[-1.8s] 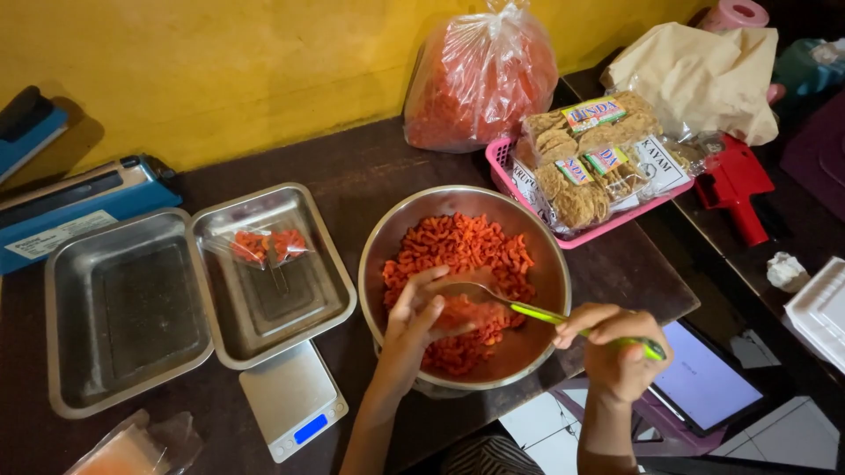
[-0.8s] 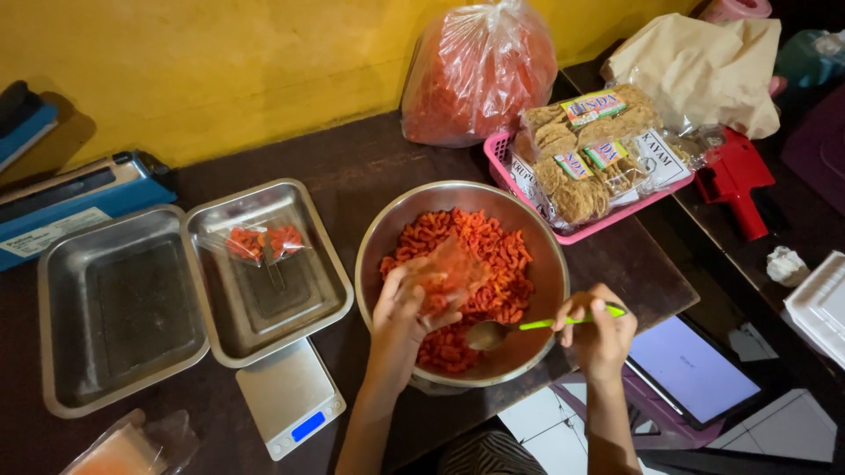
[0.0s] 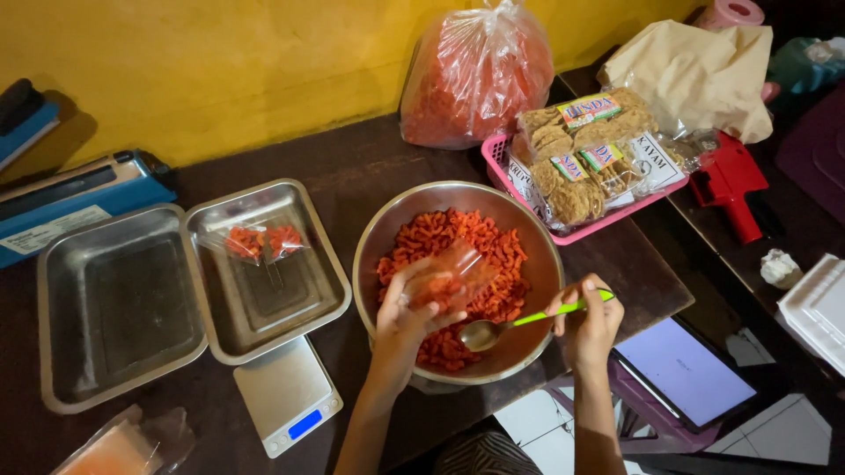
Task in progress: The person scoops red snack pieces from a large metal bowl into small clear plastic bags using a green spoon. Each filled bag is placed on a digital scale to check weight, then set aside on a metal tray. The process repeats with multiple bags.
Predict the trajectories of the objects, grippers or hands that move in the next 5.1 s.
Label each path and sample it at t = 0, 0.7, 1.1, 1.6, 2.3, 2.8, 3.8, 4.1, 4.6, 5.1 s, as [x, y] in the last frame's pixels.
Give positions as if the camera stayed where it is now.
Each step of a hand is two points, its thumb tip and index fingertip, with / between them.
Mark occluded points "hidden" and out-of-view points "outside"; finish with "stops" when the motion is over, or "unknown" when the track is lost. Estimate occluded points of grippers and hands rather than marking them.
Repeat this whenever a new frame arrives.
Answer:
metal spoon with green handle: [532, 318] [533, 321] [533, 319] [573, 315] [588, 277] [570, 275] [571, 301] [528, 320] [535, 320] [589, 272]
left hand: [440, 303]/[431, 263] [419, 291]/[426, 260] [423, 292]/[431, 261] [417, 292]/[423, 260] [423, 288]/[432, 259] [428, 292]/[436, 260] [438, 304]/[417, 261] [439, 302]/[420, 260] [426, 293]/[416, 256] [424, 297]/[424, 261]
right hand: [585, 279]/[569, 303] [588, 280]/[571, 299] [591, 280]/[570, 298] [650, 284]/[631, 303] [691, 268]/[659, 281] [667, 264]/[637, 279] [659, 275]/[622, 292] [582, 293]/[559, 311] [598, 280]/[578, 299] [691, 282]/[655, 297]

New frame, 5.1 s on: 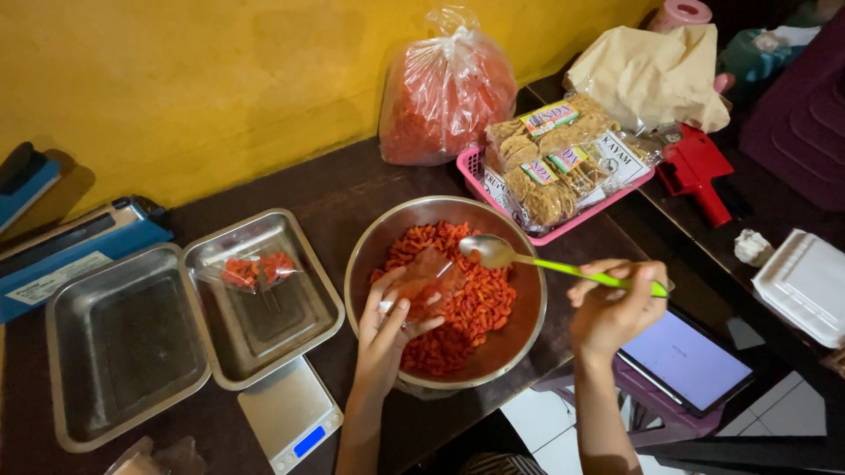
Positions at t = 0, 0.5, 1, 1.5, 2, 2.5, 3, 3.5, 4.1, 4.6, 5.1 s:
metal spoon with green handle: [554, 265] [521, 269] [542, 290] [517, 316] [523, 318] [532, 315] [525, 316] [530, 315] [524, 316] [562, 278] [522, 276]
small clear plastic bag of red snacks: [426, 282] [426, 283] [402, 275] [417, 279] [416, 279] [416, 278] [416, 278] [416, 278] [417, 277] [418, 279] [420, 288]
left hand: [408, 303]/[406, 270] [425, 313]/[408, 270] [405, 306]/[383, 267] [404, 304]/[393, 266] [402, 306]/[393, 266] [404, 307]/[392, 267] [407, 307]/[393, 267] [407, 307]/[393, 267] [405, 306]/[394, 266] [407, 309]/[398, 268] [418, 311]/[407, 271]
right hand: [644, 264]/[615, 282] [599, 299]/[574, 296] [608, 267]/[583, 287] [559, 281]/[546, 301] [567, 277]/[550, 298] [584, 277]/[565, 299] [568, 288]/[554, 305] [578, 273]/[562, 296] [576, 275]/[561, 295] [651, 267]/[620, 282] [589, 276]/[572, 286]

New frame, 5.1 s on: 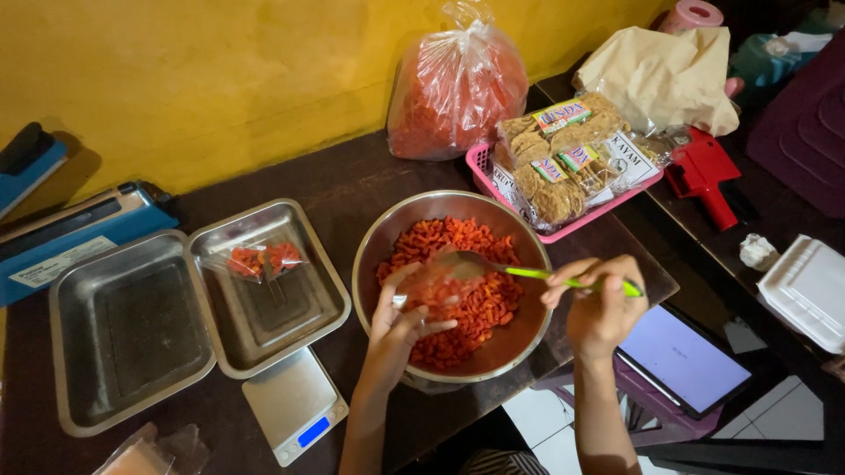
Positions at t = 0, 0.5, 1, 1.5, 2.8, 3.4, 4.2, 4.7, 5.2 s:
metal spoon with green handle: [532, 273] [524, 284] [545, 279] [550, 290] [485, 264] stops
small clear plastic bag of red snacks: [432, 282] [434, 293] [428, 292] [427, 284] [377, 312] [274, 390] [272, 399] stops
left hand: [430, 305]/[419, 265] [440, 317]/[424, 266] [435, 316]/[413, 264] [432, 304]/[393, 254] [361, 327]/[342, 289] [253, 413]/[253, 401] [243, 422]/[245, 409] [233, 429]/[237, 415] [233, 429]/[236, 418]
right hand: [605, 274]/[587, 284] [601, 284]/[576, 293] [636, 277]/[605, 293] [619, 266]/[595, 284] [424, 346]/[431, 308] [298, 376]/[296, 376] [336, 355]/[314, 369] stops

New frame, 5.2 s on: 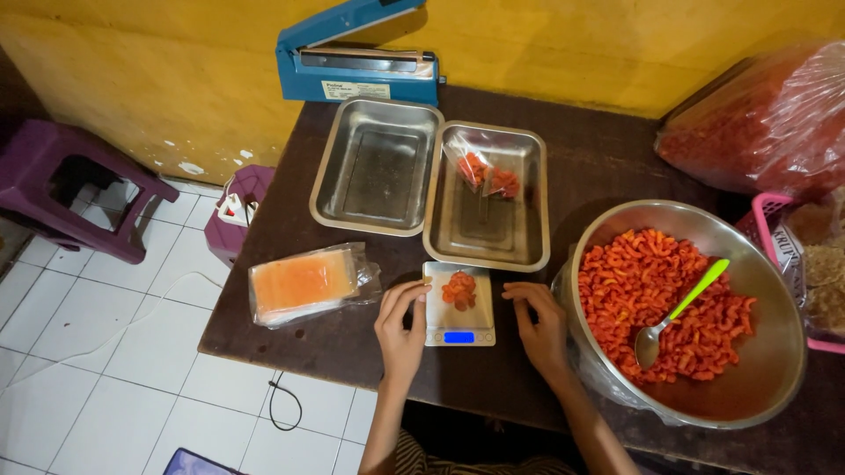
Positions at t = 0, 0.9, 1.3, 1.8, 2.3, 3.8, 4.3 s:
metal spoon with green handle: [679, 310] [679, 310] [679, 310] [679, 310] [679, 310] [679, 310] [658, 308]
small clear plastic bag of red snacks: [458, 294] [458, 294] [458, 294] [458, 294] [459, 296] [629, 345] [711, 281]
left hand: [422, 295]/[431, 289] [427, 296]/[433, 290] [428, 297]/[434, 291] [427, 298]/[434, 293] [428, 297]/[434, 292] [601, 341]/[610, 323] [686, 268]/[692, 256]
right hand: [518, 294]/[504, 296] [506, 297]/[500, 297] [504, 297]/[498, 298] [494, 304]/[490, 304] [492, 306]/[487, 307] [687, 368]/[684, 363] [688, 288]/[711, 269]

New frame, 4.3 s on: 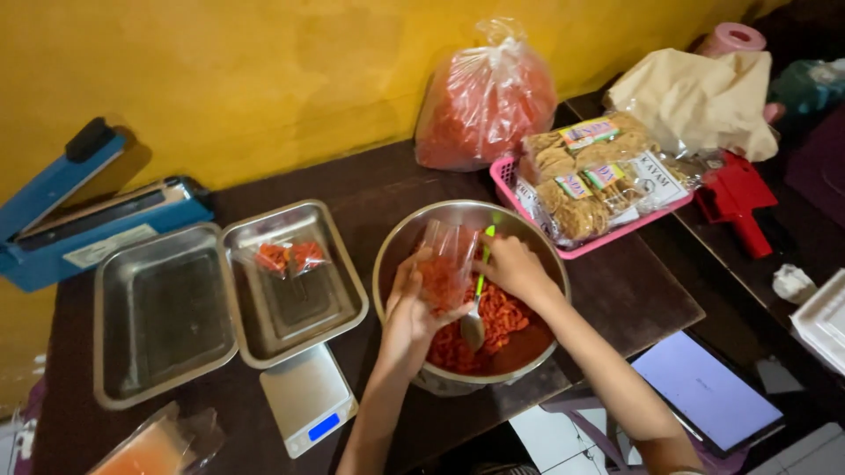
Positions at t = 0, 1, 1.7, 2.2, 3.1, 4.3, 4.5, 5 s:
metal spoon with green handle: [481, 282] [553, 282] [544, 301] [548, 307] [601, 282] [580, 251] [572, 253] [555, 263]
small clear plastic bag of red snacks: [445, 267] [441, 268] [444, 269] [444, 270] [451, 274] [461, 280] [464, 281] [462, 287]
left hand: [419, 269]/[429, 253] [406, 274]/[428, 255] [402, 274]/[431, 257] [403, 273]/[432, 255] [417, 278]/[444, 262] [423, 282]/[453, 263] stops
right hand: [465, 266]/[475, 241] [560, 262]/[569, 262] [548, 288]/[555, 289] [562, 279]/[569, 287] [637, 264]/[645, 285] [621, 235]/[630, 253] [607, 237]/[616, 249] [587, 254]/[593, 257]

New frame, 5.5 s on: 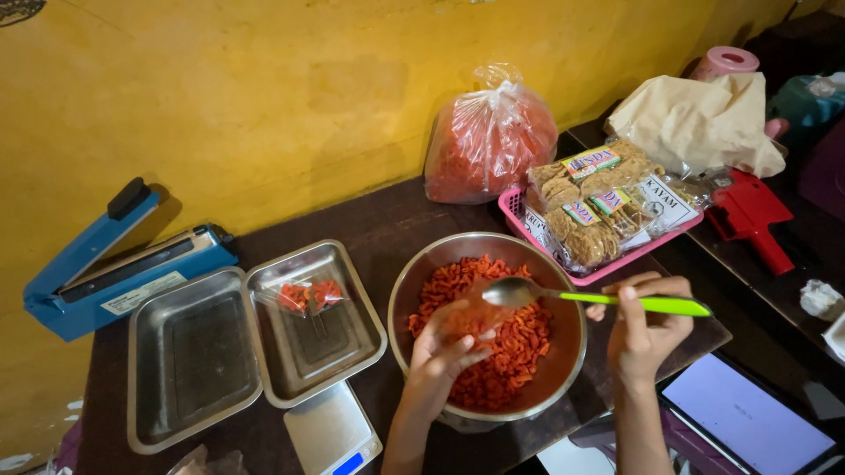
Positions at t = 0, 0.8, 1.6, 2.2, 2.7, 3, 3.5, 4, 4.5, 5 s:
metal spoon with green handle: [590, 298] [610, 305] [518, 364] [507, 361] stops
small clear plastic bag of red snacks: [474, 315] [472, 314] [437, 317] [355, 396] [312, 426] [308, 427] [306, 432] [306, 432] [308, 430] [314, 419]
left hand: [470, 342]/[467, 304] [469, 338]/[466, 308] [448, 335]/[432, 319] [364, 401]/[356, 390] [311, 435]/[309, 418] [307, 452]/[309, 427] [275, 461]/[284, 439] [276, 462]/[285, 449] [329, 473]/[324, 454] [299, 441]/[306, 441]
right hand: [623, 286]/[632, 294] [657, 302]/[663, 312] [520, 394]/[513, 388] outside/[501, 425] [333, 437]/[322, 421] [337, 437]/[330, 432] [366, 404]/[363, 406] [366, 406]/[362, 405] [360, 423]/[350, 420] [340, 417]/[332, 389]

